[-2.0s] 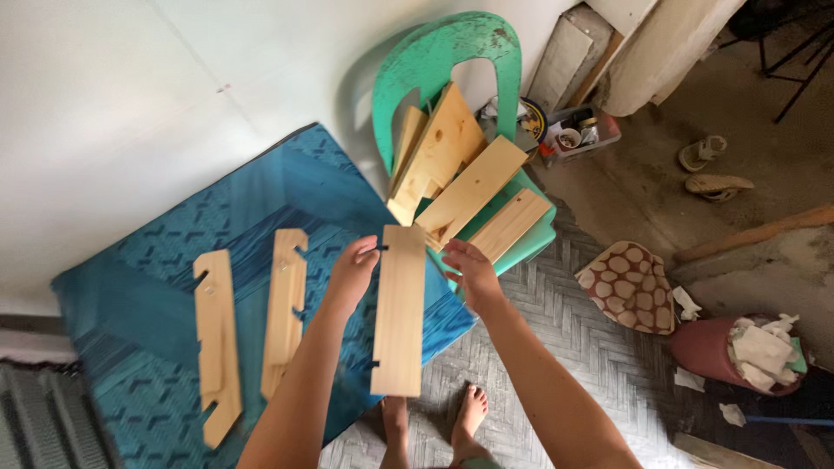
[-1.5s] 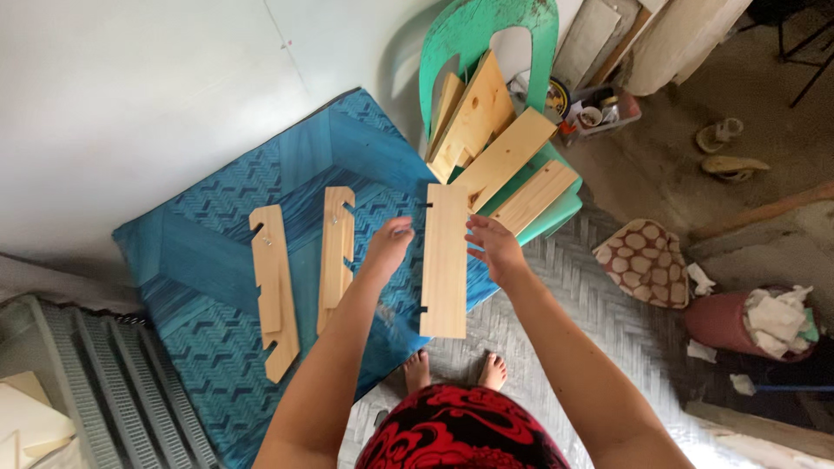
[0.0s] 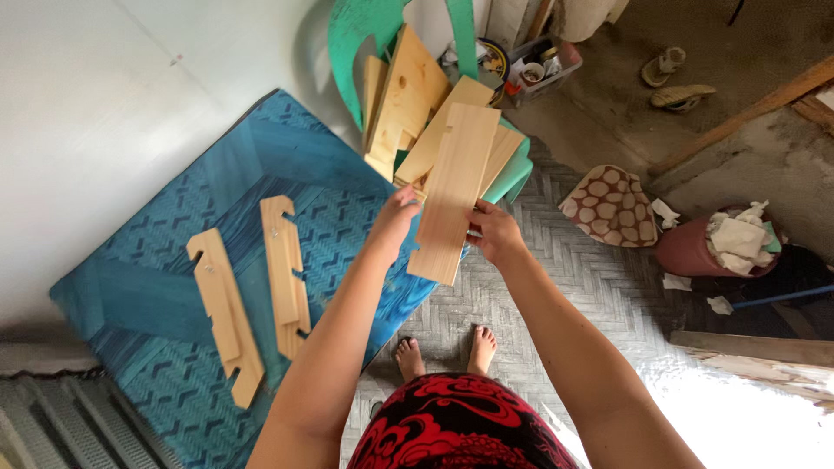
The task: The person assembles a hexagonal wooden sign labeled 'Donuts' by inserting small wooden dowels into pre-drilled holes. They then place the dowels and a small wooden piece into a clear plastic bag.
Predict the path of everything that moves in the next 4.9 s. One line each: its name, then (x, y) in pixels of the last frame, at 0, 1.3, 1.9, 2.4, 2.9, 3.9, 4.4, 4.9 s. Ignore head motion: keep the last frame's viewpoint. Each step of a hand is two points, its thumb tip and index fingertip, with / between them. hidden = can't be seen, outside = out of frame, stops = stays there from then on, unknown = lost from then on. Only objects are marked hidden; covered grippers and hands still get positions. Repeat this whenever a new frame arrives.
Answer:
rectangular wooden plank with two slots: (453, 193) (479, 163) (488, 161) stops
notched wooden support with bolt: (284, 276) (284, 276) (284, 276) (284, 276) (284, 276) (284, 276) (293, 278) (300, 284)
left hand: (419, 203)/(413, 184) (398, 146)/(391, 141) (397, 145)/(391, 139) (405, 152)/(396, 143) (390, 201)/(376, 193) (274, 325)/(266, 309) (295, 314)/(295, 302) (309, 302)/(306, 294)
right hand: (467, 209)/(464, 199) (482, 179)/(482, 178) (483, 181)/(485, 179) (480, 142)/(479, 139) (443, 170)/(440, 163) (317, 302)/(317, 291) (306, 312)/(312, 296) (309, 311)/(319, 296)

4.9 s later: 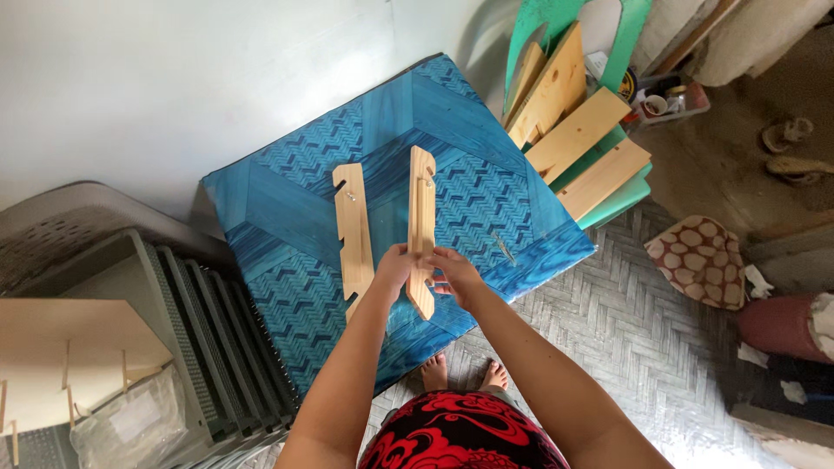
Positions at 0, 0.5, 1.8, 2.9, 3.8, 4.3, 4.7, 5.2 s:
notched wooden support with bolt: (421, 232) (466, 186) (609, 164) (585, 176) (610, 162) stops
notched wooden support with bolt: (353, 241) (353, 241) (353, 241) (353, 241) (353, 241) (353, 241) (371, 231) (371, 224)
left hand: (421, 252)/(414, 245) (467, 248)/(445, 217) (563, 149)/(550, 123) (546, 148)/(531, 131) (503, 154)/(489, 134) (443, 193)/(423, 176) (393, 252)/(365, 232) (393, 272)/(359, 236)
right hand: (428, 258)/(431, 250) (456, 232)/(450, 234) (593, 188)/(591, 183) (570, 193)/(574, 197) (554, 152)/(558, 147) (489, 178)/(490, 169) (454, 207)/(454, 197) (442, 233)/(442, 224)

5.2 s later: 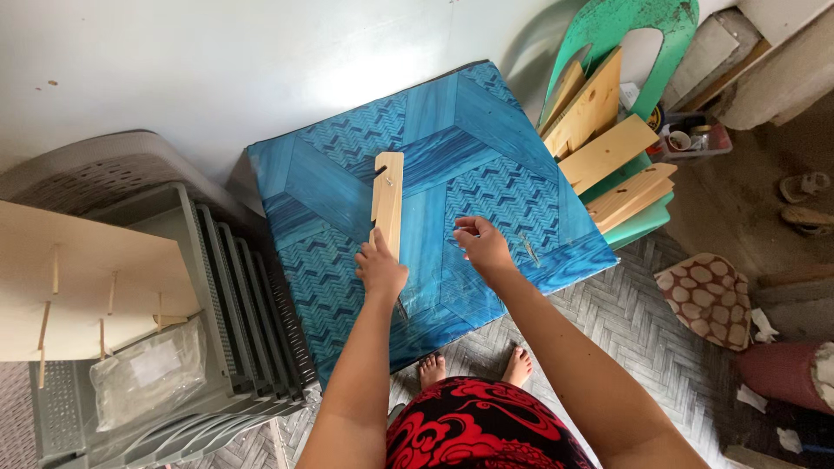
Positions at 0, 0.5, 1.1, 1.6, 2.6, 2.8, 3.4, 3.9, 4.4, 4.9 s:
notched wooden support with bolt: (386, 218) (441, 186) (572, 187) (638, 181) (606, 186) (598, 184) (594, 182) (595, 177) (610, 173) (610, 173)
left hand: (400, 267)/(372, 228) (437, 236)/(417, 205) (528, 209)/(547, 200) (579, 184)/(576, 188) (586, 159)/(581, 160) (586, 159)/(583, 161) (589, 159)/(585, 160) (586, 160)/(582, 160) (574, 166)/(565, 158) (554, 175)/(539, 155)
right hand: (456, 233)/(456, 224) (467, 230)/(464, 218) (567, 209)/(555, 199) (621, 201)/(615, 196) (585, 196)/(590, 189) (577, 195)/(583, 187) (567, 189)/(571, 187) (577, 188)/(576, 194) (588, 169)/(592, 164) (583, 163)/(587, 151)

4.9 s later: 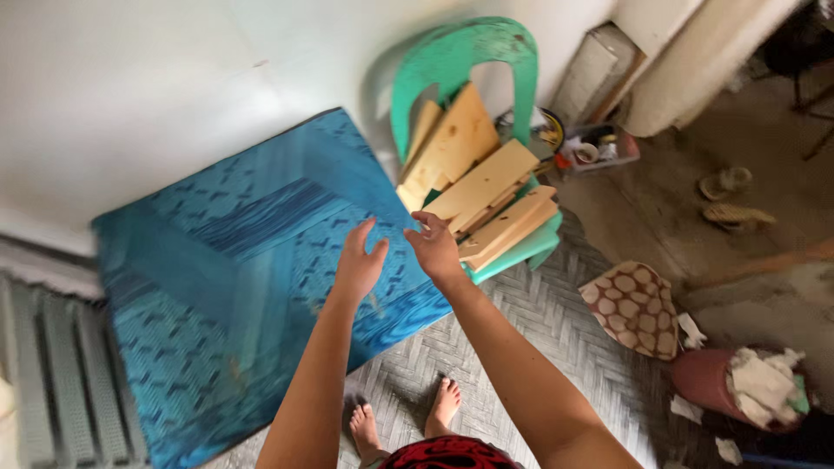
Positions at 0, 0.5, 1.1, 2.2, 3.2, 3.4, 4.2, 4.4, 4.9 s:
left hand: (384, 241)/(372, 219) (269, 289)/(244, 262) outside outside outside outside outside outside outside
right hand: (405, 229)/(416, 211) (290, 281)/(308, 237) (84, 440)/(99, 371) outside outside outside outside outside outside

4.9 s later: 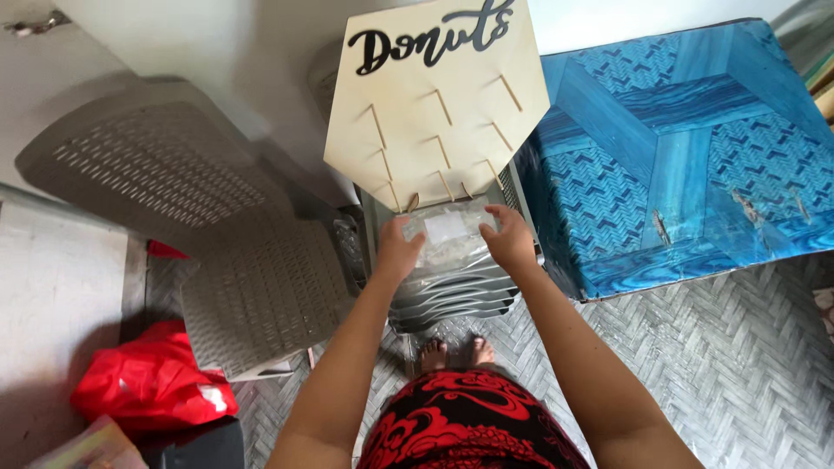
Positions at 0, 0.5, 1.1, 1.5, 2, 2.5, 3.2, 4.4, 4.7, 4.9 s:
hexagonal wooden Donuts sign with dowels: (437, 102) (437, 102) (424, 111) (423, 108) (421, 97) (432, 78) (533, 33) outside outside outside
left hand: (422, 235)/(406, 220) (420, 225)/(401, 224) (421, 218)/(408, 216) (418, 214)/(407, 215) (413, 210)/(405, 209) (418, 198)/(405, 198) (463, 184)/(450, 182) (701, 257)/(686, 248) (723, 259)/(707, 250) (731, 245)/(717, 234)
right hand: (481, 224)/(487, 206) (472, 217)/(481, 195) (459, 207)/(468, 199) (458, 206)/(466, 200) (460, 202)/(466, 195) (468, 192)/(475, 184) (527, 193)/(537, 183) (778, 293)/(791, 284) (799, 291)/(816, 281) (807, 275)/(821, 267)

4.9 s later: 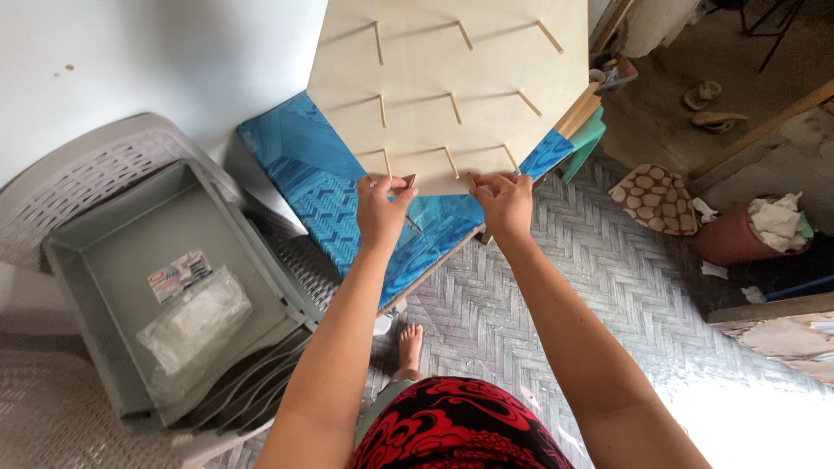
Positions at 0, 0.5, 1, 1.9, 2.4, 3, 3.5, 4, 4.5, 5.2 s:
hexagonal wooden Donuts sign with dowels: (450, 47) (436, 14) (425, 28) (432, 65) (430, 87) (427, 79) (422, 59) (421, 64) (413, 68) (410, 67)
left hand: (415, 191)/(402, 187) (401, 139)/(394, 137) (401, 137)/(395, 136) (409, 146)/(401, 144) (408, 159)/(399, 156) (361, 151)/(356, 148) (342, 69)/(329, 47) (336, 75)/(334, 74) (340, 94)/(340, 95) (348, 97)/(345, 99)
right hand: (473, 191)/(479, 181) (459, 140)/(464, 130) (452, 138)/(455, 129) (453, 146)/(456, 141) (454, 153)/(455, 144) (481, 149)/(481, 141) (472, 123)/(475, 112) (457, 117)/(457, 109) (482, 127)/(478, 123) (467, 122)/(464, 118)

